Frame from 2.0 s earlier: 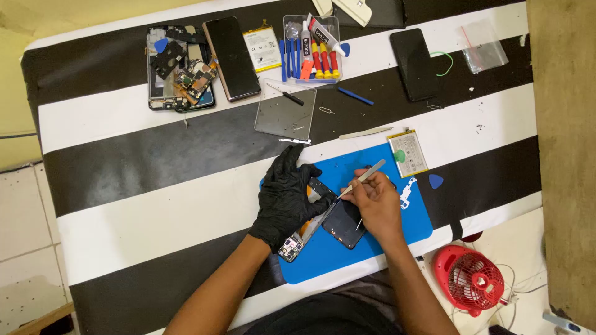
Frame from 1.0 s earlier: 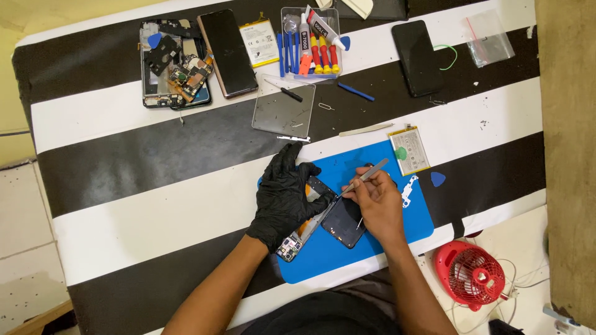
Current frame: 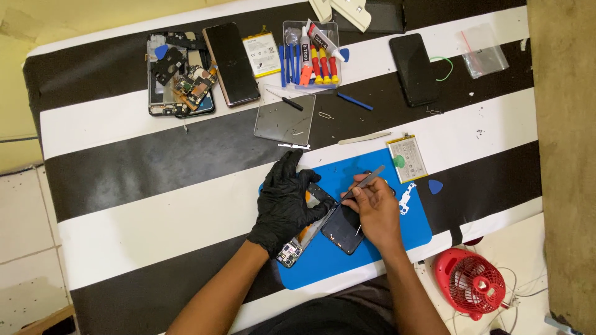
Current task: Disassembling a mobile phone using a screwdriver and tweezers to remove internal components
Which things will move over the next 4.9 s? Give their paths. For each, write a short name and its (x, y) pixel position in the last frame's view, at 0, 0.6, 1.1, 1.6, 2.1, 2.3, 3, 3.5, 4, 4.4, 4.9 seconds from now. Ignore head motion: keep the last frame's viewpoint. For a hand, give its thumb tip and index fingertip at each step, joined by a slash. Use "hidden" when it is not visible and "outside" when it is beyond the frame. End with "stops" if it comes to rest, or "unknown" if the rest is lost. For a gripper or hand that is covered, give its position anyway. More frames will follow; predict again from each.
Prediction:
left hand: (325, 220)/(320, 179) (334, 188)/(310, 151) (332, 180)/(300, 146) (332, 181)/(305, 147) (331, 210)/(315, 160) (331, 213)/(316, 164) (327, 220)/(321, 174) (337, 199)/(313, 154) (336, 202)/(310, 154) (336, 202)/(308, 152) (331, 198)/(310, 153)

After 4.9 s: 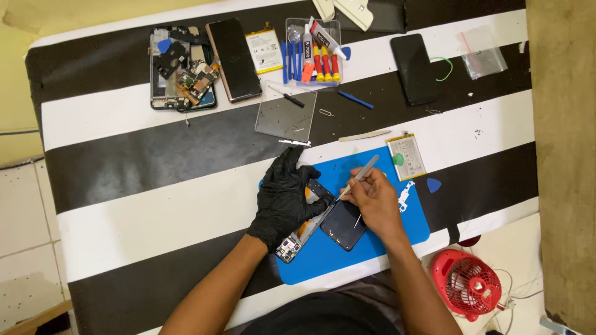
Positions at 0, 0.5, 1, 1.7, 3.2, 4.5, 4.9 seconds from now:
metal tweezers: (358, 178) (358, 180) (359, 184) (359, 188) (334, 169) (331, 169) (350, 165)
left hand: (330, 194)/(311, 150) (329, 194)/(313, 151) (325, 205)/(318, 157) (326, 208)/(318, 159) (331, 189)/(315, 156) (334, 193)/(313, 160) (329, 199)/(320, 163)
right hand: (353, 182)/(352, 173) (350, 186)/(350, 175) (354, 189)/(351, 181) (353, 190)/(351, 185) (332, 178)/(331, 172) (332, 178)/(329, 171) (348, 174)/(346, 168)

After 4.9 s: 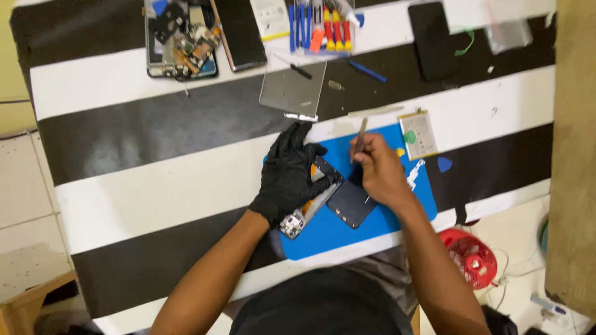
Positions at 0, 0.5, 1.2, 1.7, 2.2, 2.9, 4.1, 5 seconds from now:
metal tweezers: (359, 142) (351, 195) (349, 211) (359, 207) (370, 205) (374, 197) (361, 211) (364, 179)
left hand: (336, 178)/(328, 140) (327, 175)/(321, 140) (301, 276)/(296, 265) (309, 259)/(293, 253) (347, 154)/(331, 148) (325, 173)/(330, 152) (323, 180)/(331, 156) (312, 164)/(321, 152)
right hand: (356, 152)/(354, 146) (342, 203)/(349, 195) (340, 219)/(342, 211) (351, 212)/(355, 204) (359, 209)/(365, 199) (359, 199)/(367, 192) (351, 205)/(355, 203) (355, 179)/(362, 173)

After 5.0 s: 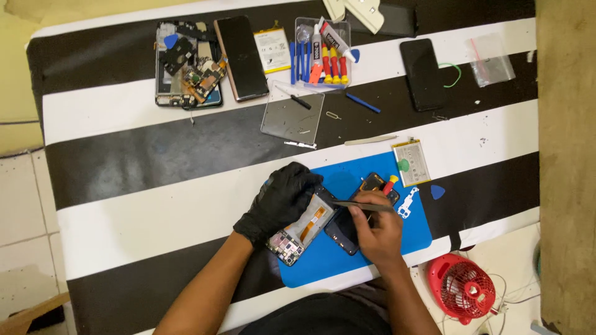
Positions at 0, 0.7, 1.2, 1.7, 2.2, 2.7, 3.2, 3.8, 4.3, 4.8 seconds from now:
metal tweezers: (361, 205) (305, 191) (294, 182) (287, 179) (295, 189) (287, 182) (280, 176) stops
red and yellow screwdriver: (384, 194) (384, 194) (376, 195) (381, 198) (389, 195) (347, 177) (343, 176) (335, 185) (329, 190) (331, 184)
left hand: (311, 189)/(320, 177) (313, 194)/(317, 190) (308, 190)/(300, 184) (313, 187)/(300, 189) (318, 199)/(313, 194) (309, 187)/(304, 178) (302, 185)/(295, 176) (302, 183)/(293, 177) (312, 181)/(303, 182) (305, 180)/(303, 176)
right hand: (353, 205)/(359, 199) (364, 190)/(378, 195) (369, 193)/(382, 204) (377, 198)/(383, 205) (380, 195)/(380, 189) (345, 181)/(373, 159) (340, 180)/(361, 162) (332, 186)/(340, 177) (324, 194)/(335, 193) (328, 187)/(338, 177)

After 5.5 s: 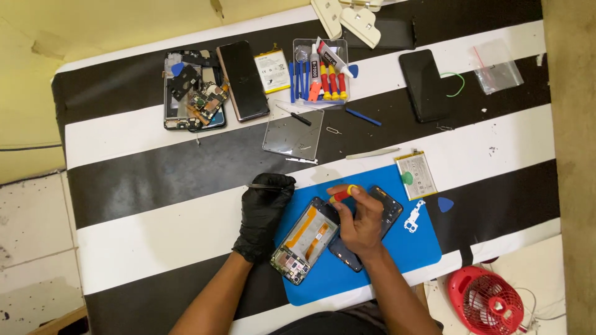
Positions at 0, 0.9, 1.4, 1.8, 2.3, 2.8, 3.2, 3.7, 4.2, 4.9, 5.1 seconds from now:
metal tweezers: (268, 187) (268, 188) (268, 190) (269, 193) (270, 191) (274, 189) (277, 188) (267, 183) (275, 187) (283, 186) (280, 188)
left hand: (294, 186)/(285, 178) (294, 190)/(292, 181) (292, 192)/(291, 183) (293, 193)/(291, 183) (295, 191)/(293, 182) (298, 194)/(295, 185) (293, 191)/(294, 181) (285, 184)/(283, 170) (289, 186)/(292, 179) (288, 185)/(298, 182) (290, 186)/(296, 186)
right hand: (336, 202)/(349, 188) (328, 204)/(351, 193) (335, 204)/(358, 196) (332, 206)/(356, 198) (334, 204)/(356, 192) (329, 204)/(355, 195) (337, 202)/(354, 188) (334, 203)/(354, 181) (328, 207)/(356, 187) (327, 206)/(345, 186) (329, 206)/(341, 189)

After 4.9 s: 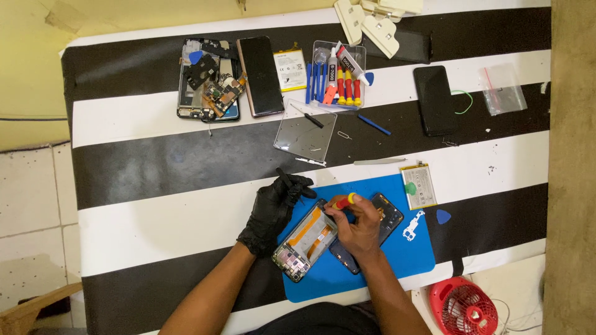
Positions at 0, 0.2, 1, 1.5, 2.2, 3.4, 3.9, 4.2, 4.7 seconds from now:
left hand: (298, 185)/(307, 182) (301, 185)/(306, 186) (308, 187)/(308, 183) (314, 189)/(311, 183) (312, 191)/(310, 184) (313, 194)/(310, 184) (311, 191)/(308, 185) (316, 191)/(308, 186) (311, 191)/(308, 183)
right hand: (333, 208)/(355, 192) (335, 208)/(350, 194) (328, 214)/(348, 200) (337, 206)/(348, 195) (337, 210)/(350, 200) (342, 207)/(351, 199) (342, 208)/(357, 198) (333, 213)/(344, 198) (336, 208)/(344, 199)

